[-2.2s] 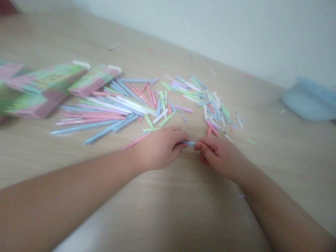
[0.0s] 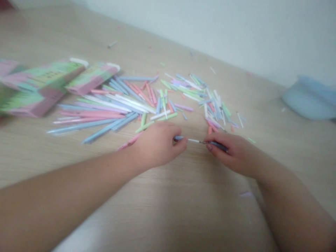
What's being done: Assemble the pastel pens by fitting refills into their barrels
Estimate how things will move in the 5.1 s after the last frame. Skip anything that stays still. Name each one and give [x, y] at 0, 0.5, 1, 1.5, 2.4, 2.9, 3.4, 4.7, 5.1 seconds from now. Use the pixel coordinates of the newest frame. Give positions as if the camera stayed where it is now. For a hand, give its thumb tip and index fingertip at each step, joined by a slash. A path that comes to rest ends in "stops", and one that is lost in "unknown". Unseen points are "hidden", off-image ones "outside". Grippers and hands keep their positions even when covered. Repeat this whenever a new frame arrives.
blue pen upper barrel: [179, 138] [180, 139] [181, 138] [181, 140] [180, 139] [181, 142] [182, 143] stops
blue pen lower barrel: [217, 145] [218, 146] [211, 146] [207, 146] [205, 145] [198, 147] [196, 146] [201, 146] [196, 145]
left hand: [185, 138]/[174, 144] [185, 139]/[174, 144] [185, 141]/[181, 142] [186, 143]/[177, 144] [185, 140]/[176, 144] [185, 144]/[179, 145] [185, 146]/[178, 147] [189, 147]/[182, 149] [188, 146]/[182, 147]
right hand: [208, 147]/[204, 148] [204, 147]/[200, 144] [201, 144]/[198, 145] [197, 146]/[195, 147] [198, 151]/[196, 134] [193, 153]/[189, 127] [193, 149]/[192, 121] [200, 151]/[200, 148] [198, 148]/[200, 150]

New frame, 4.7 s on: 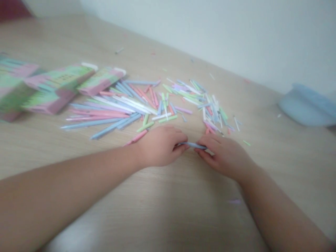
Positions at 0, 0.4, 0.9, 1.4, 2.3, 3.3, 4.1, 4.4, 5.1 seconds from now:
blue pen upper barrel: [184, 143] [183, 143] [186, 142] [185, 142] [184, 138] [181, 138] [172, 116] [174, 116] [181, 127]
blue pen lower barrel: [198, 146] [194, 145] [192, 143] [203, 143] [209, 134] [204, 138] [190, 132] [190, 132] [199, 135]
left hand: [188, 147]/[181, 149] [186, 146]/[181, 147] [186, 144]/[181, 147] [188, 145]/[193, 144] [189, 142]/[190, 143] [189, 140]/[189, 143] [165, 103]/[179, 113] [166, 105]/[179, 112] [178, 128]/[178, 128]
right hand: [197, 150]/[197, 148] [196, 148]/[198, 150] [192, 144]/[195, 154] [199, 147]/[198, 143] [214, 135]/[210, 129] [202, 141]/[202, 135] [192, 139]/[194, 138] [192, 139]/[194, 138] [199, 137]/[198, 134]

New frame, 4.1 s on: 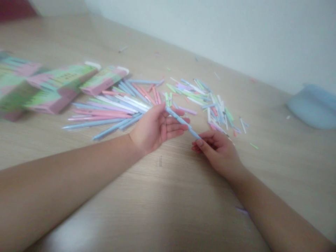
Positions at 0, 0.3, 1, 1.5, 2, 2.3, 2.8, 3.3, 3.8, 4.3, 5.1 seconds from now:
blue pen upper barrel: [176, 116] [177, 117] [185, 128] [186, 133] [184, 125] [179, 126] [182, 128] [183, 128] [182, 130] [183, 135] [183, 134]
blue pen lower barrel: [195, 134] [195, 134] [204, 137] [197, 141] hidden hidden hidden hidden hidden hidden hidden
left hand: [169, 103]/[183, 113] [170, 105]/[184, 113] [182, 130]/[182, 129] [183, 132]/[184, 132] [175, 119]/[178, 123] [176, 121]/[177, 123] [179, 124]/[179, 125] [186, 131]/[186, 128] [180, 132]/[179, 132] [176, 137]/[176, 137] [180, 139]/[178, 135]
right hand: [196, 141]/[198, 139] [196, 141]/[199, 139] [203, 139]/[202, 136] [197, 144]/[196, 147] [205, 137]/[206, 143] [206, 136]/[207, 142] [206, 135]/[206, 140] [206, 135]/[207, 141] [212, 131]/[209, 138] [209, 132]/[208, 133] [201, 142]/[193, 138]

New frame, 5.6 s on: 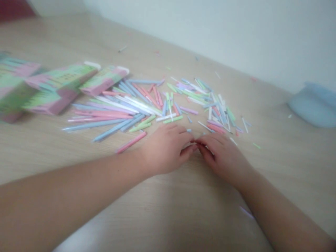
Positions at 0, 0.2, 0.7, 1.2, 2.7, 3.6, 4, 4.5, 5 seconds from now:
blue pen upper barrel: [188, 131] [188, 131] hidden hidden hidden [182, 132] [195, 143] [200, 151] [202, 133]
left hand: [195, 146]/[189, 146] [192, 143]/[187, 147] [189, 135]/[188, 138] [187, 135]/[186, 139] [197, 151]/[196, 152] [184, 139]/[182, 130] [193, 144]/[191, 143] [198, 151]/[197, 150] [196, 137]/[197, 137]
right hand: [198, 146]/[193, 144] [199, 147]/[196, 143] [191, 122]/[193, 125] [186, 115]/[189, 118] [207, 159]/[205, 159] [205, 158]/[206, 158] [208, 157]/[209, 156] [210, 158]/[211, 159] [219, 149]/[220, 141]

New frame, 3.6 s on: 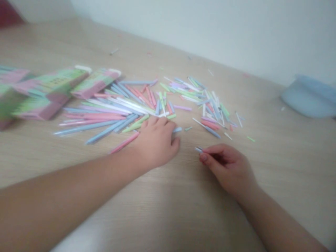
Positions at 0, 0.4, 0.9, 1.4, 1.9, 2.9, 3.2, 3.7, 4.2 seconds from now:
blue pen upper barrel: [177, 130] [189, 140] [194, 147] [195, 129] [192, 129] [186, 130] [186, 133] [187, 136] [190, 141]
blue pen lower barrel: [211, 131] [211, 131] [211, 131] [211, 131] [210, 131] [214, 142] [214, 142] [208, 145] [203, 145]
white pen refill: [198, 122] [198, 122] [198, 122] [198, 122] [201, 121] [200, 136] [201, 136] [197, 140] hidden
left hand: [179, 137]/[176, 129] [187, 141]/[186, 140] [193, 147]/[192, 147] [189, 133]/[191, 134] [188, 132]/[188, 134] [179, 130]/[182, 130] [180, 132]/[184, 133] [181, 135]/[184, 136] [185, 140]/[187, 142]
right hand: [200, 154]/[202, 154] [203, 152]/[204, 152] [205, 154]/[206, 155] [214, 144]/[214, 137] [212, 137]/[208, 130] [219, 145]/[216, 146] [219, 145]/[217, 146] [214, 148]/[211, 148] [208, 148]/[205, 149]

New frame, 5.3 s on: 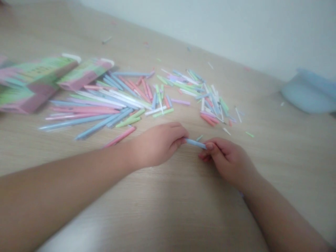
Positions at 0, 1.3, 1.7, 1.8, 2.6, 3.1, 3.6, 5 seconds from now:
blue pen upper barrel: [188, 141] [188, 142] [182, 138] [180, 136] [182, 124] [185, 125] [186, 126] [182, 141]
blue pen lower barrel: [199, 144] [201, 147] [199, 145] [197, 145] [190, 155] [189, 158] [189, 158] hidden
left hand: [185, 140]/[186, 143] [185, 143]/[188, 146] [186, 141]/[189, 140] [187, 140]/[187, 135] [186, 133]/[188, 106] [188, 134]/[185, 114] [189, 136]/[189, 114] [192, 143]/[174, 149]
right hand: [206, 144]/[203, 154] [199, 148]/[198, 153] [202, 151]/[198, 148] [200, 151]/[196, 149] [191, 154]/[203, 156] [191, 155]/[208, 161] [190, 155]/[207, 161] [216, 155]/[216, 159]

